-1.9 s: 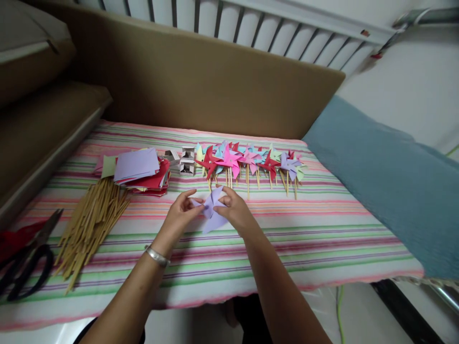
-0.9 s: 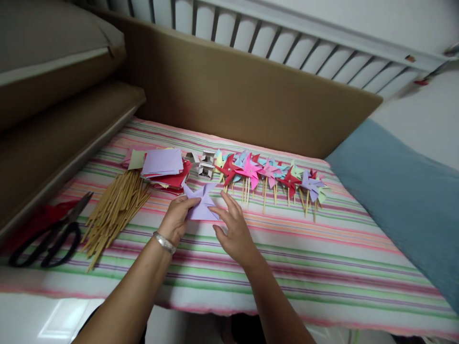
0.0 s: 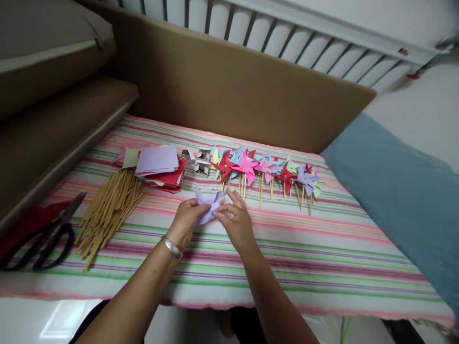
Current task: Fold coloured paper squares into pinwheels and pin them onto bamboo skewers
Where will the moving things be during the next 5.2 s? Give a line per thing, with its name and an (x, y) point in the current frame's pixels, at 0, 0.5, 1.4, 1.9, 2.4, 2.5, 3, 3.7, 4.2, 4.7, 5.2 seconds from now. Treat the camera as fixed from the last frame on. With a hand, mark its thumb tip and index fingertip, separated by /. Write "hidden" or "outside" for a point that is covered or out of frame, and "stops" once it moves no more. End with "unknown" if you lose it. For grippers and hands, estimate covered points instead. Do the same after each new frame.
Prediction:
lavender paper pinwheel: (210, 206) (211, 209) (212, 208) (212, 209) (208, 210) (206, 207) (129, 171) (134, 169) (140, 168) (138, 173) (152, 179)
small open box of pins: (202, 168) (202, 168) (202, 168) (202, 168) (202, 168) (202, 168) (196, 168) (196, 172) (196, 175) (199, 178) (199, 178)
left hand: (213, 205)/(212, 203) (216, 207)/(214, 207) (214, 208)/(213, 207) (216, 208)/(215, 207) (211, 209)/(210, 206) (205, 205)/(205, 203) (130, 170)/(130, 165) (135, 169)/(134, 165) (140, 170)/(139, 165) (140, 173)/(138, 170) (156, 179)/(152, 174)
right hand: (216, 212)/(215, 213) (216, 209)/(215, 211) (221, 206)/(220, 205) (214, 210)/(218, 214) (207, 210)/(210, 211) (209, 207)/(209, 208) (199, 173)/(198, 174) (195, 179)/(198, 178) (197, 180)/(196, 182) (200, 188)/(198, 191) (199, 221)/(195, 221)

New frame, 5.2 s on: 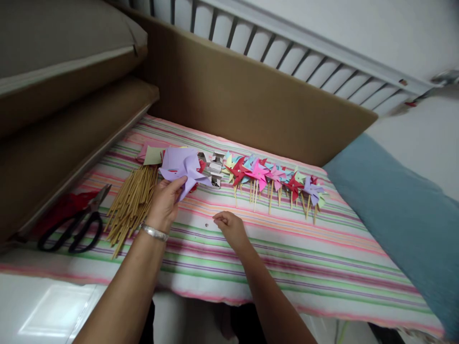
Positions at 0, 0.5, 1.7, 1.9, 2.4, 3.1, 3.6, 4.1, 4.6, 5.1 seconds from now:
lavender paper pinwheel: (186, 176) (191, 174) (210, 186) (221, 193) (231, 200) (230, 199) (231, 200) (231, 200) (233, 202) (236, 204)
small metal pin: (207, 225) hidden (230, 198) (234, 200) (234, 201) (232, 201) (233, 201) (233, 202) (235, 203) (238, 205)
left hand: (191, 177)/(186, 172) (195, 177)/(191, 172) (212, 186)/(208, 182) (224, 192)/(221, 190) (236, 200)/(234, 196) (235, 198)/(233, 194) (236, 199)/(233, 195) (236, 199)/(233, 195) (237, 202)/(234, 199) (239, 205)/(237, 201)
right hand: (216, 219)/(211, 219) (209, 221)/(205, 222) (233, 202)/(231, 203) (238, 202)/(234, 202) (238, 203)/(235, 203) (237, 204)/(233, 205) (238, 203)/(235, 205) (237, 204)/(235, 206) (239, 204)/(238, 206) (241, 204)/(240, 206)

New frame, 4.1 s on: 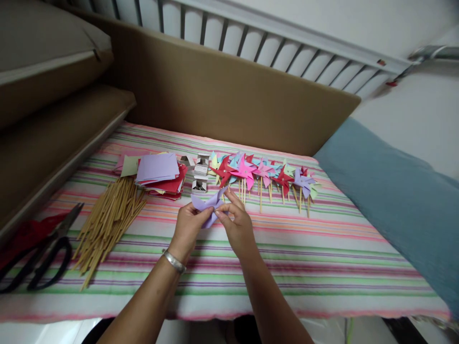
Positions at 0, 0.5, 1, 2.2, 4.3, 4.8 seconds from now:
lavender paper pinwheel: (211, 207) (213, 210) (217, 212) (216, 212) (205, 213) (185, 231)
left hand: (215, 207)/(214, 202) (217, 209)/(215, 206) (220, 212)/(218, 207) (219, 213)/(218, 210) (209, 214)/(208, 216) (185, 235)/(186, 226)
right hand: (218, 212)/(216, 213) (219, 212)/(219, 213) (221, 211)/(221, 213) (220, 211)/(220, 214) (223, 205)/(223, 193) (128, 200)/(135, 201)

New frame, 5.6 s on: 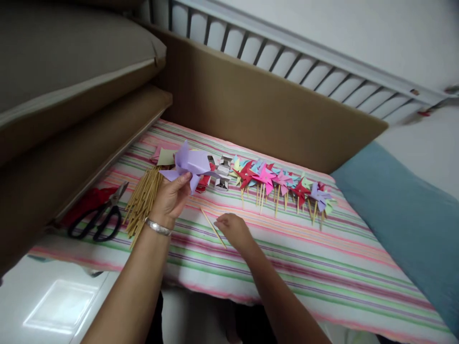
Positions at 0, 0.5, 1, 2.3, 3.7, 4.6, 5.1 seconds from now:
lavender paper pinwheel: (186, 170) (229, 192) (260, 212) (243, 204) (264, 206) (256, 203) (252, 202)
bamboo skewer: (213, 227) (238, 202) (265, 208) (281, 203) (256, 201) hidden hidden
left hand: (194, 172)/(187, 159) (228, 195)/(224, 192) (253, 217)/(250, 214) (239, 205)/(236, 204) (252, 205)/(257, 204) (247, 202)/(247, 203) (244, 201)/(244, 201)
right hand: (216, 224)/(215, 226) (238, 202)/(231, 204) (263, 205)/(257, 203) (280, 200)/(285, 192) (256, 205)/(252, 204) (252, 204)/(247, 201) (252, 205)/(247, 198)

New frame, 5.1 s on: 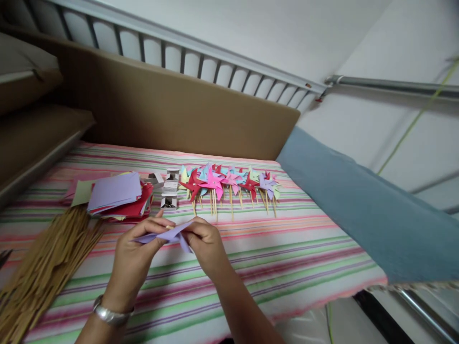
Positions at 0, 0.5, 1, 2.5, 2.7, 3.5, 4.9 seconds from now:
lavender paper pinwheel: (171, 235) (168, 231) (159, 222) (243, 182) stops
lavender paper square: (115, 189) (115, 189) (115, 189) (115, 189) (115, 189) (115, 189) (100, 154)
bamboo skewer: hidden hidden (180, 231) (245, 200) stops
left hand: (171, 232)/(168, 234) (170, 230)/(163, 225) (163, 222)/(161, 217) (173, 236)/(168, 230) (180, 246)/(178, 239) (169, 253)/(174, 250) (91, 168)/(100, 169)
right hand: (183, 232)/(172, 228) (184, 231)/(173, 226) (183, 237)/(180, 235) (248, 197)/(250, 195) (249, 200)/(250, 197) (177, 249)/(173, 248) (185, 246)/(180, 246)

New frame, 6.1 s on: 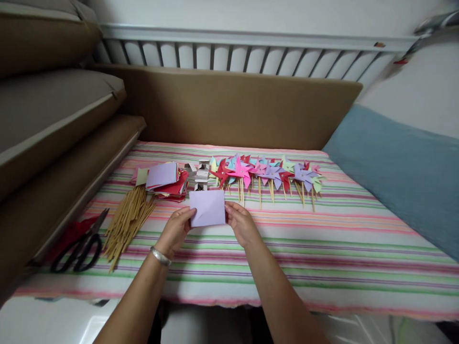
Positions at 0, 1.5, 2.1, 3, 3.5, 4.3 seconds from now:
lavender paper square: (207, 207) (199, 204) (200, 205) (207, 208) (206, 210) (214, 215)
left hand: (197, 209)/(198, 213) (201, 207)/(200, 204) (201, 206)/(199, 205) (208, 210)/(207, 209) (210, 214)/(205, 206) (215, 217)/(216, 214)
right hand: (225, 206)/(223, 204) (207, 221)/(198, 217) (202, 222)/(198, 223) (213, 213)/(213, 215) (215, 211)/(215, 212) (215, 214)/(218, 204)

